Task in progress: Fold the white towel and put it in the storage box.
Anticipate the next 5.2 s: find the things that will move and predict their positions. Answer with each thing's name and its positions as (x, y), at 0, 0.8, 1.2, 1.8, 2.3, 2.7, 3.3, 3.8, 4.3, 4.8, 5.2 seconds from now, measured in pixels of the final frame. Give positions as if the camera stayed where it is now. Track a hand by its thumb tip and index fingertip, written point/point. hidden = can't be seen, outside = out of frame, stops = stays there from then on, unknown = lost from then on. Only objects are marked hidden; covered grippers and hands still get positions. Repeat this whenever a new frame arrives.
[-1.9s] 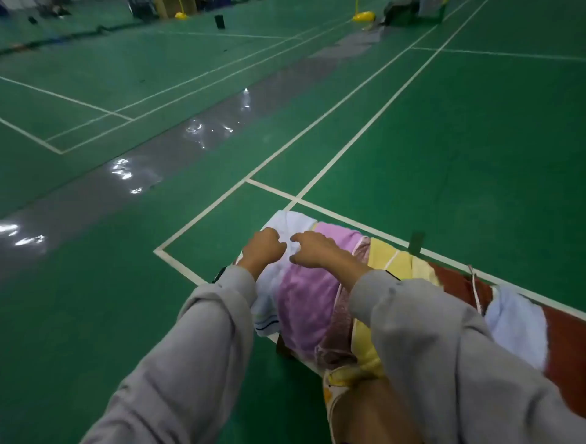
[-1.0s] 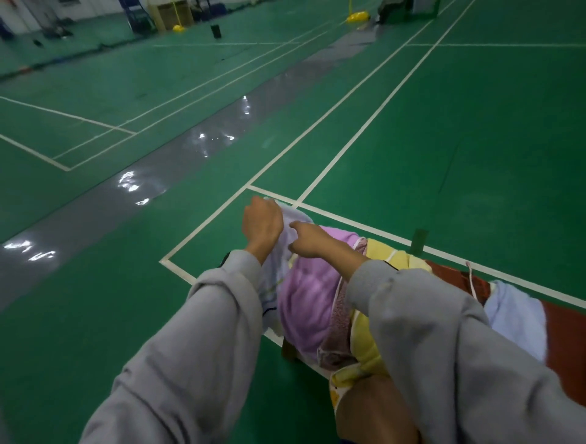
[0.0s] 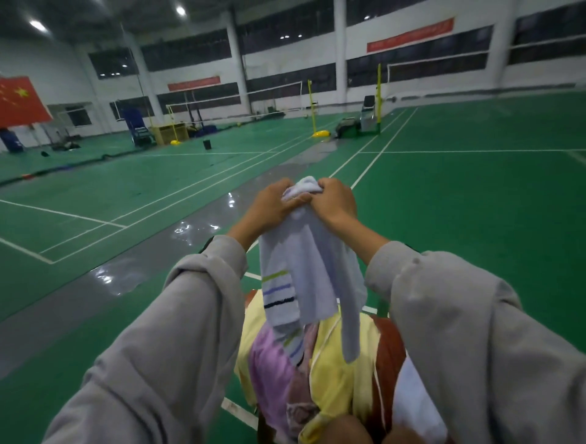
white towel with stripes: (309, 261) (359, 258) (361, 264) (358, 244) (375, 262) (364, 242) (376, 225) (389, 273) (383, 243) (412, 243) (394, 249)
left hand: (307, 191)/(291, 202) (357, 217)/(357, 210) (366, 192)/(366, 198) (318, 145)/(338, 166) (369, 180)/(370, 183) (354, 147)/(351, 167) (345, 134)/(329, 156) (367, 251)/(379, 275) (384, 225)/(385, 233) (387, 213)/(389, 241) (344, 190)/(366, 214)
right hand: (309, 193)/(313, 198) (348, 180)/(348, 181) (358, 187)/(363, 188) (360, 221)/(365, 214) (369, 162)/(370, 163) (383, 182)/(396, 172) (427, 134)/(384, 171) (408, 165)/(376, 200) (398, 183)/(387, 200) (435, 161)/(414, 173) (461, 153)/(421, 182)

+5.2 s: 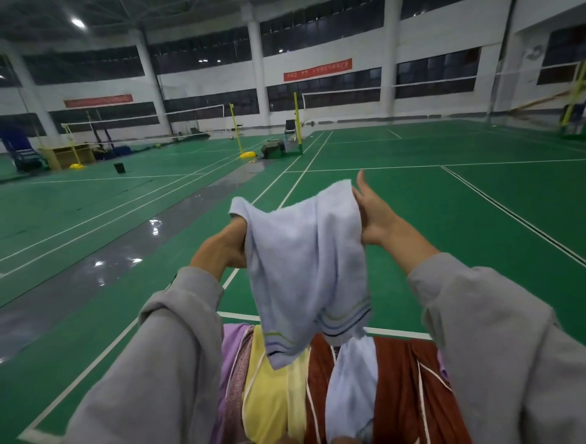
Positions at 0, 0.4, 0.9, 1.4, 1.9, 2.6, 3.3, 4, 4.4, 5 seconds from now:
white towel with stripes: (306, 265) (306, 258) (308, 282) (300, 257) (301, 275) (309, 258) (311, 266) (302, 284) (301, 297) (295, 289)
left hand: (256, 214)/(278, 235) (230, 226)/(239, 240) (244, 220)/(249, 211) (228, 216)/(229, 208) (227, 233)/(232, 227) (236, 208)/(234, 220) (238, 212)/(230, 228) (233, 246)/(233, 252) (228, 240)/(228, 248) (226, 267)/(225, 273)
right hand: (348, 177)/(321, 203) (341, 208)/(335, 211) (347, 216)/(361, 215) (367, 198)/(370, 195) (370, 208)/(364, 210) (381, 193)/(380, 195) (373, 203)/(381, 206) (368, 230)/(367, 238) (367, 232)/(362, 237) (366, 262)/(365, 262)

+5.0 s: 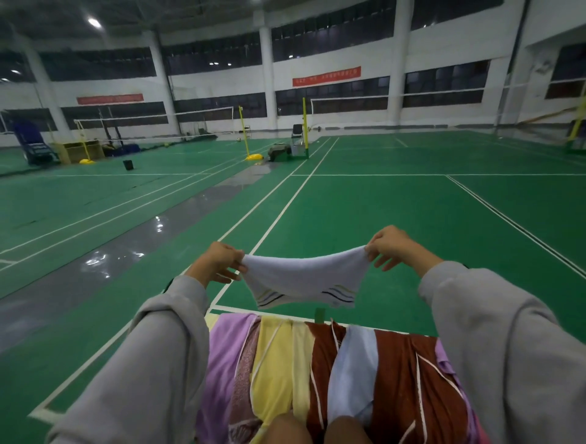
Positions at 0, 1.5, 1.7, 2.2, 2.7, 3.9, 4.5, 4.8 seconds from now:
white towel with stripes: (305, 276) (306, 353) (308, 359) (295, 363) (303, 350) (344, 371) (335, 359) (340, 363)
left hand: (242, 253)/(241, 259) (252, 314)/(249, 325) (257, 319)/(251, 332) (265, 341)/(253, 344) (257, 352)/(257, 354) (361, 342)/(355, 350) (318, 343)/(312, 339) (325, 348)/(314, 340)
right hand: (371, 254)/(371, 255) (365, 326)/(367, 328) (359, 327)/(360, 327) (315, 333)/(312, 333) (267, 354)/(266, 353) (365, 365)/(356, 362) (356, 351)/(347, 339) (369, 365)/(372, 370)

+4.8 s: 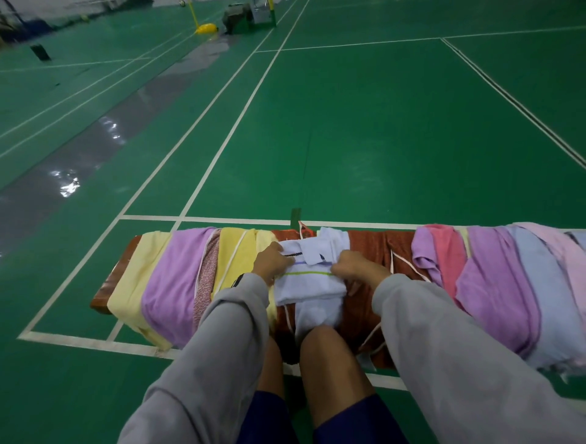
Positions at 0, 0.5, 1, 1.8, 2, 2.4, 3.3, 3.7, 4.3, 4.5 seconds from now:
white towel with stripes: (309, 272) (307, 270) (306, 264) (291, 223) (275, 184) (222, 134) outside hidden hidden hidden
left hand: (292, 259)/(280, 251) (295, 255)/(283, 260) (296, 244)/(294, 243) (272, 214)/(270, 214) (255, 175)/(255, 176) (201, 123)/(202, 128) outside unknown
right hand: (340, 272)/(343, 276) (317, 245)/(338, 247) (318, 248)/(329, 253) (314, 203)/(316, 199) (298, 169)/(301, 167) (240, 122)/(243, 118) outside unknown

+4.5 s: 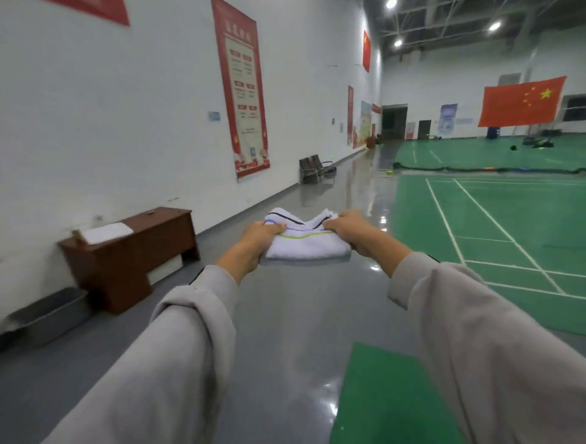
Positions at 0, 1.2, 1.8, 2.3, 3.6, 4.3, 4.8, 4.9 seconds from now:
white towel with stripes: (305, 236) (69, 220) (33, 222) (5, 220) (32, 291) (44, 325) (41, 333) (41, 336)
left hand: (286, 227)/(284, 228) (56, 219)/(55, 222) (20, 222)/(20, 222) outside (23, 291)/(22, 293) (37, 328)/(31, 324) unknown
right hand: (327, 228)/(328, 230) (84, 213)/(84, 212) (43, 216)/(47, 217) (14, 215)/(17, 216) (34, 285)/(35, 285) (47, 321)/(50, 317) (47, 335)/(40, 326) (44, 336)/(40, 327)

